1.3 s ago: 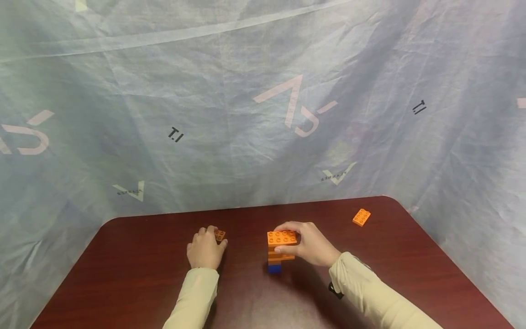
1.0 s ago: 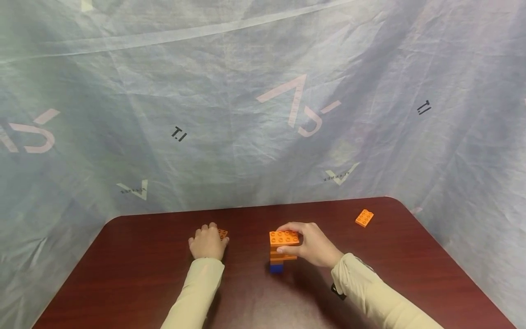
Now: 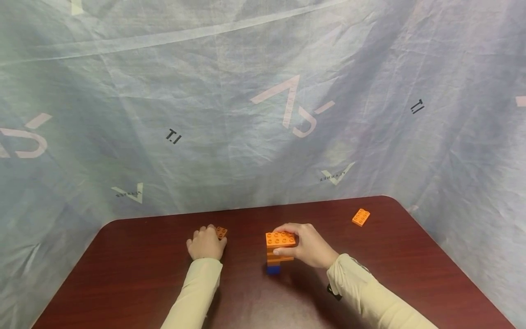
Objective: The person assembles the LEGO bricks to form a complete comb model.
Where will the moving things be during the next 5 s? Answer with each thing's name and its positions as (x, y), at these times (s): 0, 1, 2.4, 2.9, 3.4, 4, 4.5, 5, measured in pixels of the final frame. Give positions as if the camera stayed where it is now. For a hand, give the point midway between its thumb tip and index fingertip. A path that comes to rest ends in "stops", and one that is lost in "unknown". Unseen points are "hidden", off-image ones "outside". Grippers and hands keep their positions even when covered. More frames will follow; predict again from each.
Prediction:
small brown square brick: (220, 233) (255, 221) (275, 233) stops
left hand: (220, 236) (254, 224) (278, 235) stops

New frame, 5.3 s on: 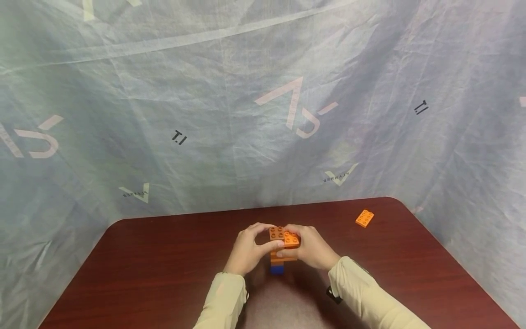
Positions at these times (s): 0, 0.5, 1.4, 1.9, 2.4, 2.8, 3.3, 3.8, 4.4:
flat orange rectangular brick: (365, 218) (365, 218) (365, 218) (365, 218) (364, 218) (363, 218) (360, 221) (358, 223) (349, 218)
right hand: (277, 248) (285, 244) (349, 232) (369, 228) (369, 221) (371, 219) (367, 223) (364, 228) (353, 222)

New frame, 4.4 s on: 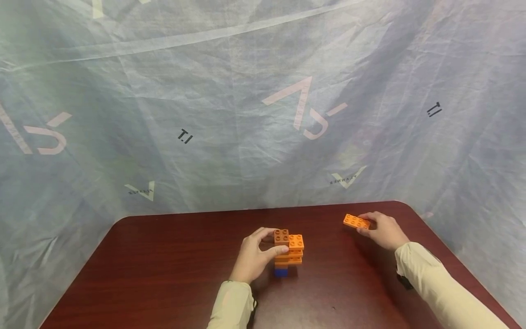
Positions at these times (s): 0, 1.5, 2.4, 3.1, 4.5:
flat orange rectangular brick: (357, 222) (294, 230) (291, 233) stops
right hand: (360, 225) (295, 231) (291, 234) stops

